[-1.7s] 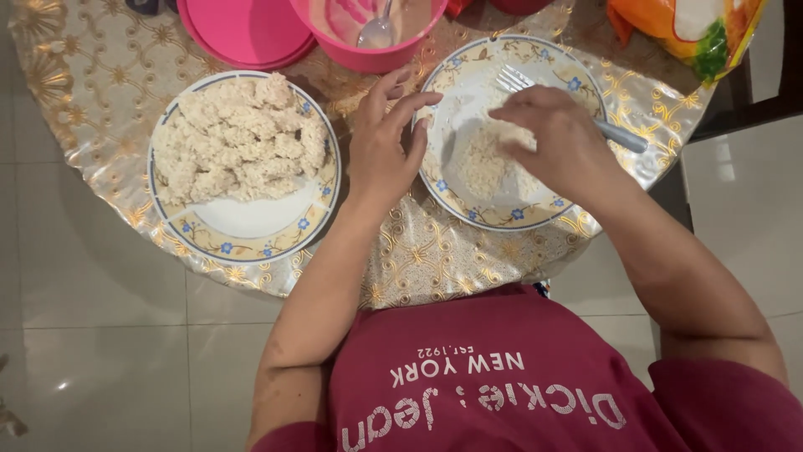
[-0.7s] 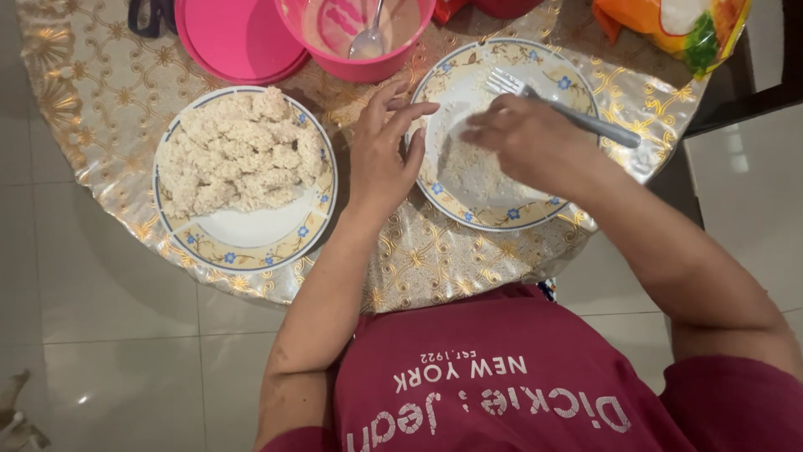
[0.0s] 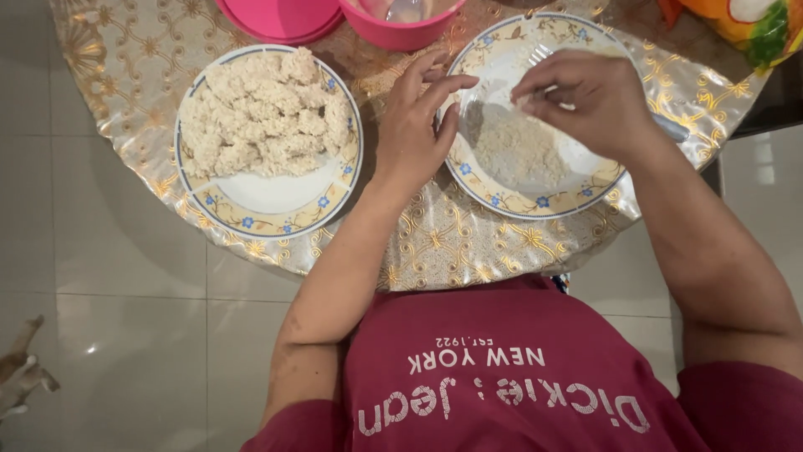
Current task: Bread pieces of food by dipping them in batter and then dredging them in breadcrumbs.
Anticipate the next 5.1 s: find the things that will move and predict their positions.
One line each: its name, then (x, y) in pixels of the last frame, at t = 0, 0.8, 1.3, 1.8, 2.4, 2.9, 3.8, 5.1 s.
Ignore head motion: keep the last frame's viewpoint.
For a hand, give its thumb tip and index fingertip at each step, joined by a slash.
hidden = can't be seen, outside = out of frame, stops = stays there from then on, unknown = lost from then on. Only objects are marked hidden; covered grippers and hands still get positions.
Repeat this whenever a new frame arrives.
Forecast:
small breaded squid piece: (524, 103) (513, 121) (516, 116) (492, 104) (339, 112) hidden hidden hidden
left hand: (455, 110)/(471, 83) (458, 105)/(472, 80) (461, 104)/(473, 78) (396, 140)/(380, 95) (208, 167)/(159, 129) (310, 160)/(290, 116) (510, 58)/outside outside
right hand: (526, 110)/(518, 92) (517, 142)/(513, 102) (517, 116)/(512, 97) (505, 95)/(493, 72) (337, 114)/(336, 94) (444, 101)/(449, 89) (583, 98)/(586, 75) (578, 74)/(580, 69)

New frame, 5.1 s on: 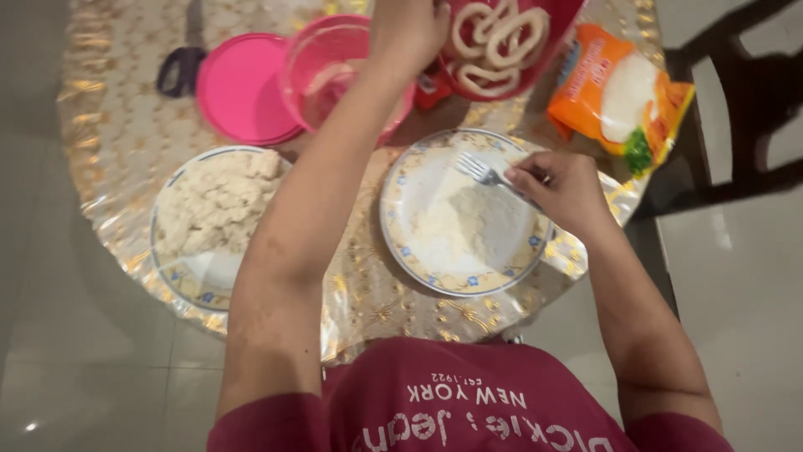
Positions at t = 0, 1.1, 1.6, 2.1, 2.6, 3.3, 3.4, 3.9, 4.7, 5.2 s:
metal spoon: (367, 123) (367, 123) (349, 132) (384, 111) (349, 86) (283, 40) (284, 49) (281, 28) (304, 71) (332, 73)
dark red plastic container: (502, 44) (281, 69) (256, 66) (275, 72) (280, 76) (272, 74) (273, 73) (264, 72) (277, 69) (266, 58)
bunch of raw squid rings: (498, 45) (283, 59) (257, 63) (275, 67) (284, 71) (274, 74) (272, 74) (270, 74) (290, 75) (323, 127)
left hand: (439, 6)/(429, 5) (231, 50)/(215, 46) (207, 43)/(197, 35) (228, 44)/(207, 39) (237, 53)/(223, 43) (227, 44)/(208, 35) (225, 43)/(205, 33) (219, 44)/(199, 34) (217, 40)/(198, 31) (202, 23)/(188, 33)
right hand: (510, 176)/(512, 172) (377, 149)/(369, 149) (386, 116)/(387, 108) (440, 100)/(444, 98) outside/(450, 16) (392, 26)/(363, 26) (389, 30)/(366, 33) (400, 13)/(369, 11) (387, 34)/(367, 39) (418, 38)/(401, 48)

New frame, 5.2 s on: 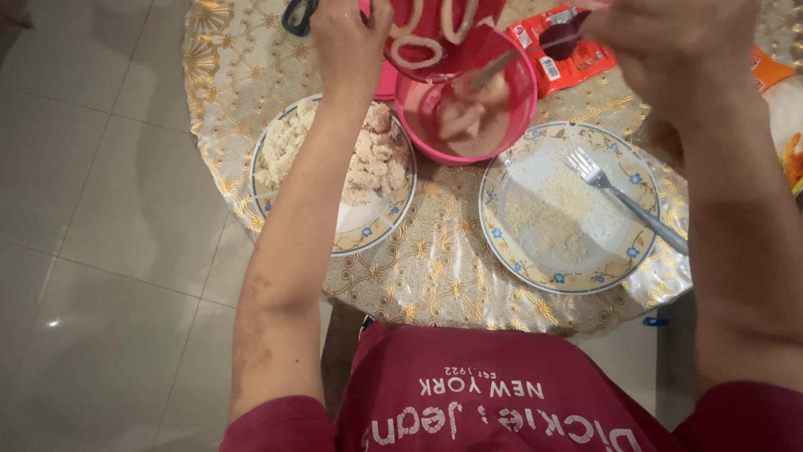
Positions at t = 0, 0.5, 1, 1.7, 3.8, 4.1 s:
metal spoon: (521, 53) (500, 30) (480, 8) (486, 34) (563, 131) (634, 167)
dark red plastic container: (442, 33) (450, 37) (442, 34) (450, 37) (494, 49) (583, 70)
left hand: outside/(366, 1) (396, 7)/outside (396, 3)/(377, 4) outside/(390, 3) (424, 14)/(428, 30) (522, 23)/(522, 36)
right hand: (605, 37)/(588, 42) outside (542, 5)/(550, 19) (545, 13)/(548, 9) (614, 152)/(611, 148) (666, 218)/(660, 209)

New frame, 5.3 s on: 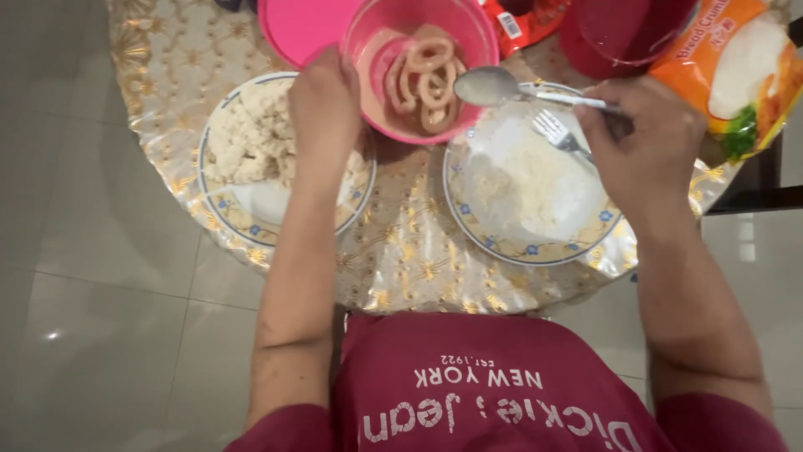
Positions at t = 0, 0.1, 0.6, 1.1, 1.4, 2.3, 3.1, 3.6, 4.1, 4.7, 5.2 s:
pink batter bowl: (420, 65) (421, 73) (437, 76) (418, 72) (421, 70) (431, 76) (427, 87) (428, 79) (440, 62) (456, 38) (448, 67)
metal spoon: (527, 90) (506, 82) (444, 108) (399, 38) (454, 70) (464, 60) (418, 74) (424, 50) (463, 89) (480, 96) (480, 96)
bunch of raw squid rings: (424, 80) (418, 86) (428, 77) (420, 84) (430, 102) (433, 86) (425, 94) (426, 90) (433, 76) (444, 58) (432, 93)
left hand: (346, 58)/(343, 62) (346, 50)/(339, 37) (402, 75)/(364, 34) (374, 70)/(343, 36) (390, 75)/(347, 35) (380, 80)/(350, 44) (376, 69)/(357, 30) (375, 53)/(350, 26) unknown
right hand: (582, 110)/(590, 105) (570, 98)/(576, 91) (513, 97)/(513, 101) (509, 35)/(504, 39) (509, 48)/(503, 47) (504, 63)/(505, 55) (465, 44)/(467, 46) (534, 30)/(525, 33) (505, 68)/(519, 53) (491, 83)/(498, 57) (441, 145)/(444, 143)

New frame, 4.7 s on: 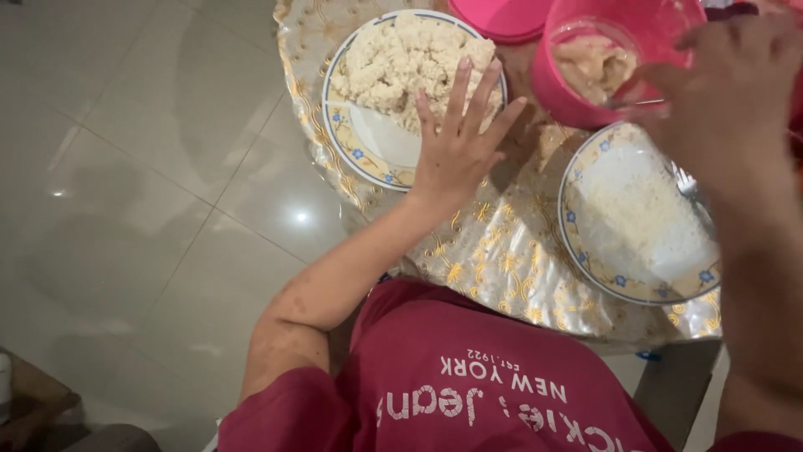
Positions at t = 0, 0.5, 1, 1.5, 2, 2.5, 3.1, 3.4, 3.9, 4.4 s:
pink batter bowl: (617, 53) (594, 78) (561, 97) (557, 108) (563, 109) (558, 111) (558, 112) (554, 107) stops
metal spoon: (642, 103) (642, 103) (642, 103) (576, 156) (601, 114) (610, 94) (614, 97) (595, 108) (571, 144) (596, 91)
bunch of raw squid rings: (595, 68) (565, 98) (532, 115) (531, 126) (546, 124) (534, 126) (538, 132) (540, 124) (530, 108) (539, 119)
left hand: (498, 153)/(522, 93) (490, 106)/(483, 45) (517, 92)/(510, 29) (505, 103)/(503, 38) (496, 88)/(505, 44) (491, 86)/(501, 49) (498, 92)/(505, 43) (504, 94)/(498, 39) (489, 89)/(495, 42) (487, 87)/(487, 49)
right hand: (631, 108)/(651, 86) (551, 151)/(556, 149) (530, 181)/(540, 177) (608, 154)/(601, 151) (639, 129)/(643, 119) (643, 109)/(642, 112) (639, 112)/(630, 113) (658, 116)/(655, 106) (591, 152)/(586, 139) (613, 114)/(628, 105)

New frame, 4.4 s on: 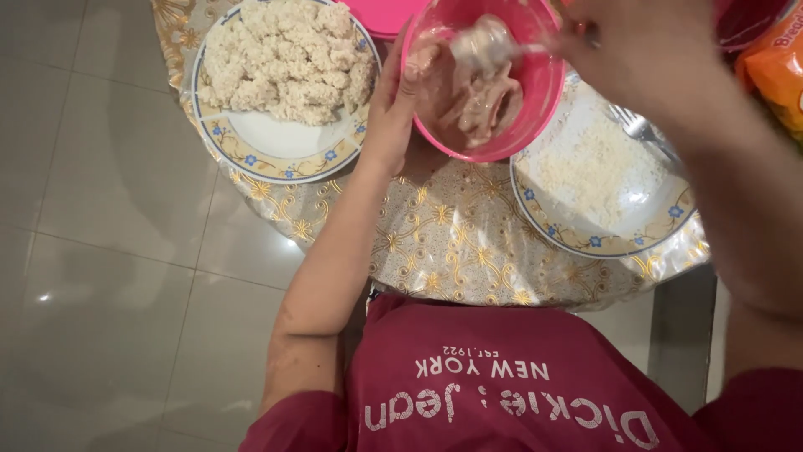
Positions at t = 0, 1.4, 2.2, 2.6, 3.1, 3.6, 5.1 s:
metal spoon: (512, 49) (518, 50) (539, 117) (574, 19) (558, 51) (563, 83) (494, 72)
bunch of raw squid rings: (474, 88) (462, 75) (472, 75) (479, 78) (487, 84) (474, 100) (486, 98)
left hand: (409, 72)/(403, 31) (405, 66)/(404, 34) (387, 55)/(409, 41) (453, 122)/(418, 29) (451, 125)/(412, 16) (459, 123)/(408, 16) (440, 107)/(417, 33)
right hand: (543, 65)/(556, 51) (564, 62)/(570, 44) (543, 112)/(546, 106) (591, 38)/(579, 40) (578, 55)/(560, 46) (611, 67)/(609, 68) (513, 57)/(512, 46)

